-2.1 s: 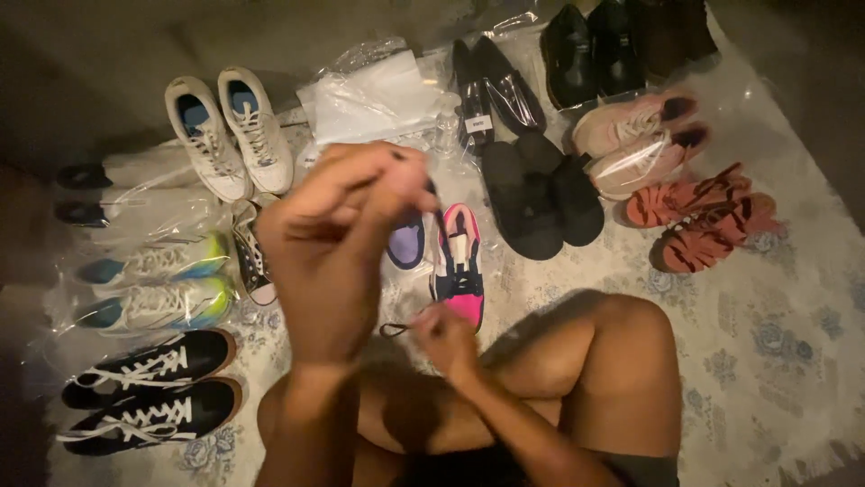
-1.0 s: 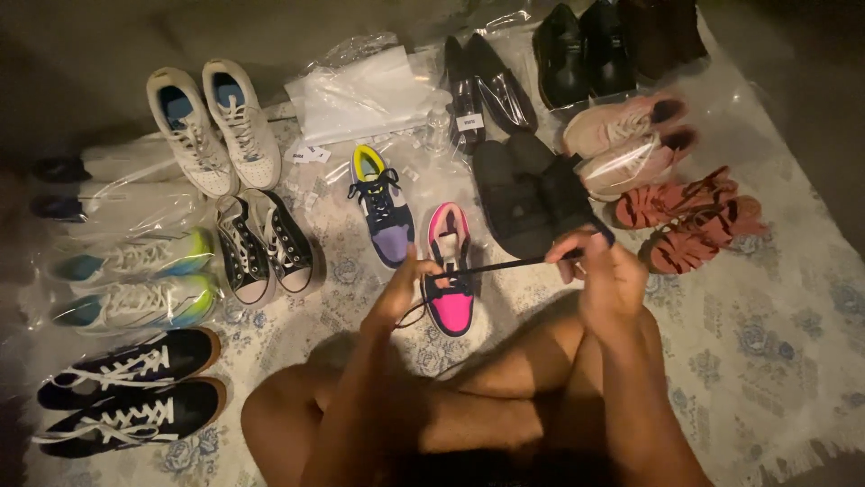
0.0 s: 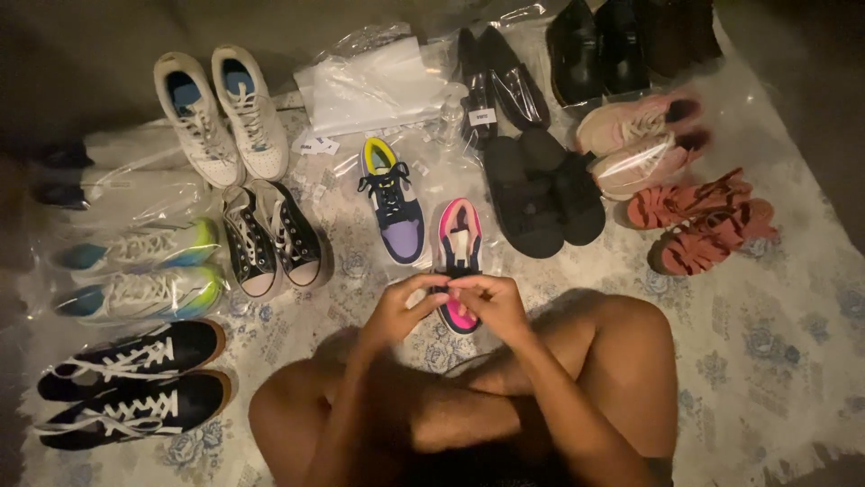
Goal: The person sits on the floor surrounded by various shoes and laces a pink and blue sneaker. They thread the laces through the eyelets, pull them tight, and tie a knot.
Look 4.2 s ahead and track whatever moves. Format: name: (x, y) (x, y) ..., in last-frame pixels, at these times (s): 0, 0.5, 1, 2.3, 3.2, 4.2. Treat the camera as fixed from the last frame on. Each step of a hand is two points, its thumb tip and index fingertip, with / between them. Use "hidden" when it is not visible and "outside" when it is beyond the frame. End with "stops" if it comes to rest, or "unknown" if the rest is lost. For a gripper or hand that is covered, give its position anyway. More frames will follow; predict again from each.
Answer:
left hand: (444, 301)/(447, 282) (434, 312)/(433, 309) (449, 281)/(448, 281) (446, 268)/(448, 272) (444, 268)/(449, 268) (452, 277)/(455, 270)
right hand: (457, 295)/(452, 285) (456, 302)/(452, 292) (448, 245)/(451, 235) stops

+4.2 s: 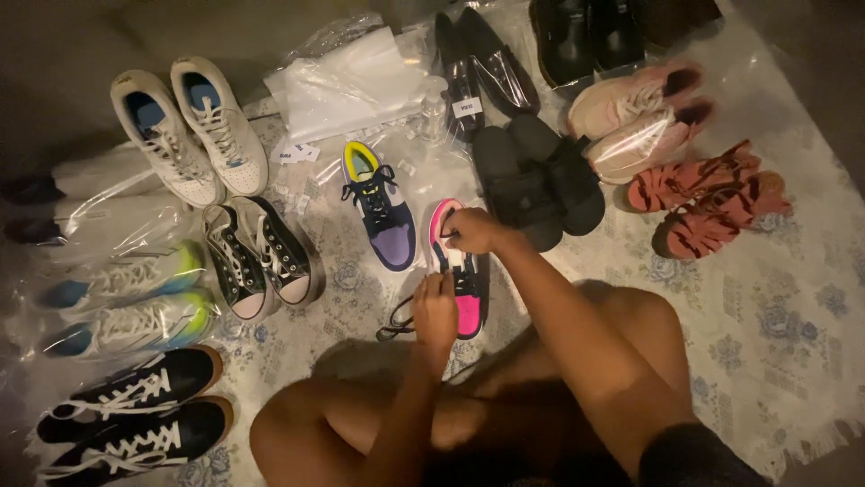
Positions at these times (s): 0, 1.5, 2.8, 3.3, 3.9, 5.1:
dark shoelace: (464, 280) (468, 280) (475, 278) (479, 267) (523, 268) (463, 282)
left hand: (449, 280)/(452, 272) (459, 263)/(456, 264) (465, 267)/(465, 269) (491, 253)/(487, 256) (466, 300)/(433, 257) (459, 284)/(455, 262)
right hand: (448, 247)/(446, 241) (449, 246)/(451, 244) (449, 245)/(446, 240) (478, 280)/(470, 244) (657, 240)/(643, 242) (473, 276)/(464, 263)

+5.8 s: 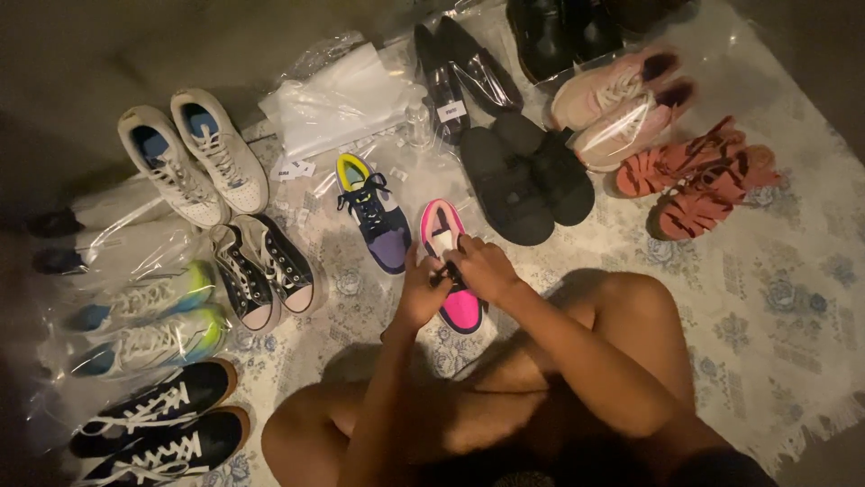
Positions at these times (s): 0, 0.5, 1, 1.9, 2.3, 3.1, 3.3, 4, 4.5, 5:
dark shoelace: (447, 276) (448, 278) (454, 273) (472, 263) (456, 276) (457, 278) (458, 280) (463, 271) stops
left hand: (449, 282)/(443, 274) (430, 279)/(446, 259) (446, 274)/(450, 265) (449, 267)/(445, 266) (453, 272)/(445, 262) (449, 266)/(446, 264) (449, 266)/(444, 264) (442, 270)/(441, 254) (444, 259)/(444, 261) (449, 256)/(442, 249)
right hand: (463, 263)/(453, 256) (459, 261)/(459, 262) (461, 269)/(458, 258) (528, 263)/(550, 257) (448, 252)/(454, 256) (457, 268)/(467, 261) (461, 271)/(466, 268) (463, 261)/(471, 262) (459, 260)/(463, 255) (463, 264)/(456, 255)

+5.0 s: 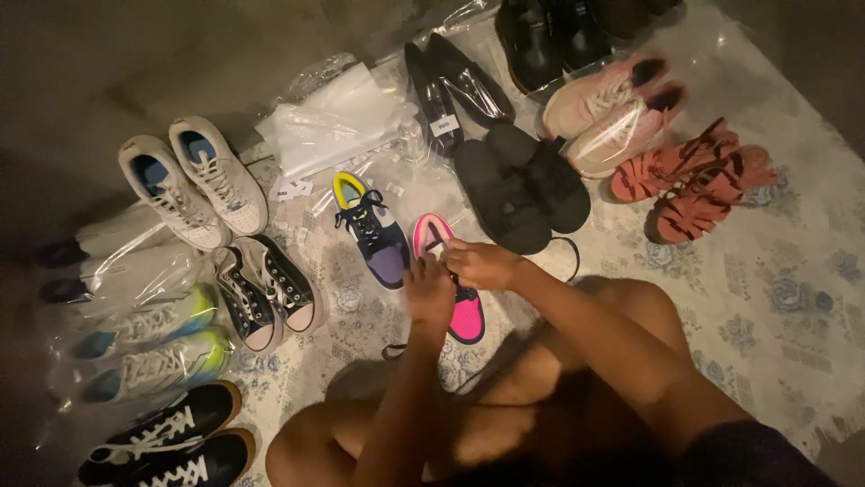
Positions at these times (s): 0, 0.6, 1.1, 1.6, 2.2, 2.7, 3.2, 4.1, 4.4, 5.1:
left hand: (444, 270)/(437, 263) (439, 282)/(435, 277) (437, 276)/(429, 267) (443, 276)/(430, 263) (442, 284)/(437, 267) (439, 277)/(433, 266) (437, 295)/(428, 266) (441, 289)/(433, 281) (442, 286)/(428, 259) (441, 284)/(427, 261)
right hand: (458, 278)/(451, 269) (470, 281)/(475, 276) (453, 270)/(454, 273) (455, 278)/(456, 279) (449, 262)/(435, 256) (450, 273)/(432, 257) (459, 282)/(439, 263) (476, 273)/(468, 269) (471, 275)/(470, 279) (465, 274)/(467, 275)

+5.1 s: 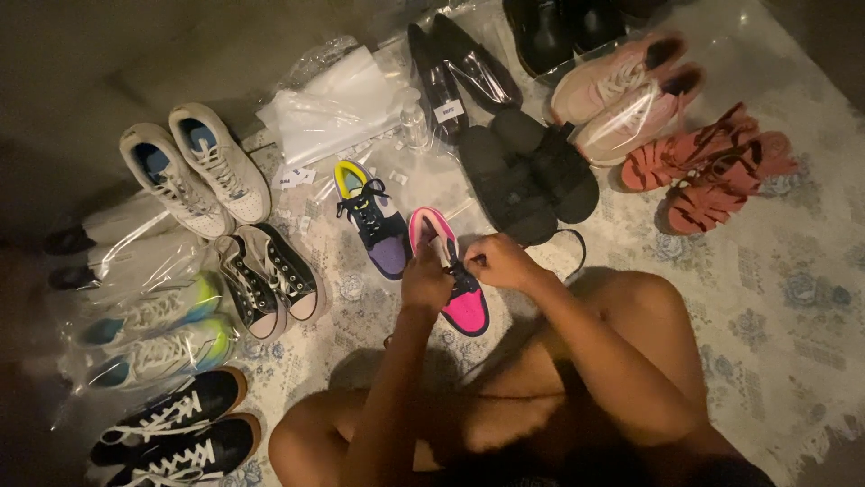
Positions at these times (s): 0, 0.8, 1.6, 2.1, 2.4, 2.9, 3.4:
left hand: (445, 274)/(431, 251) (441, 278)/(441, 275) (447, 276)/(437, 262) (445, 279)/(430, 263) (440, 280)/(430, 266) (447, 280)/(441, 270) (441, 274)/(446, 267)
right hand: (468, 264)/(471, 265) (453, 270)/(452, 264) (459, 272)/(449, 259) (464, 274)/(448, 260) (466, 277)/(468, 273) stops

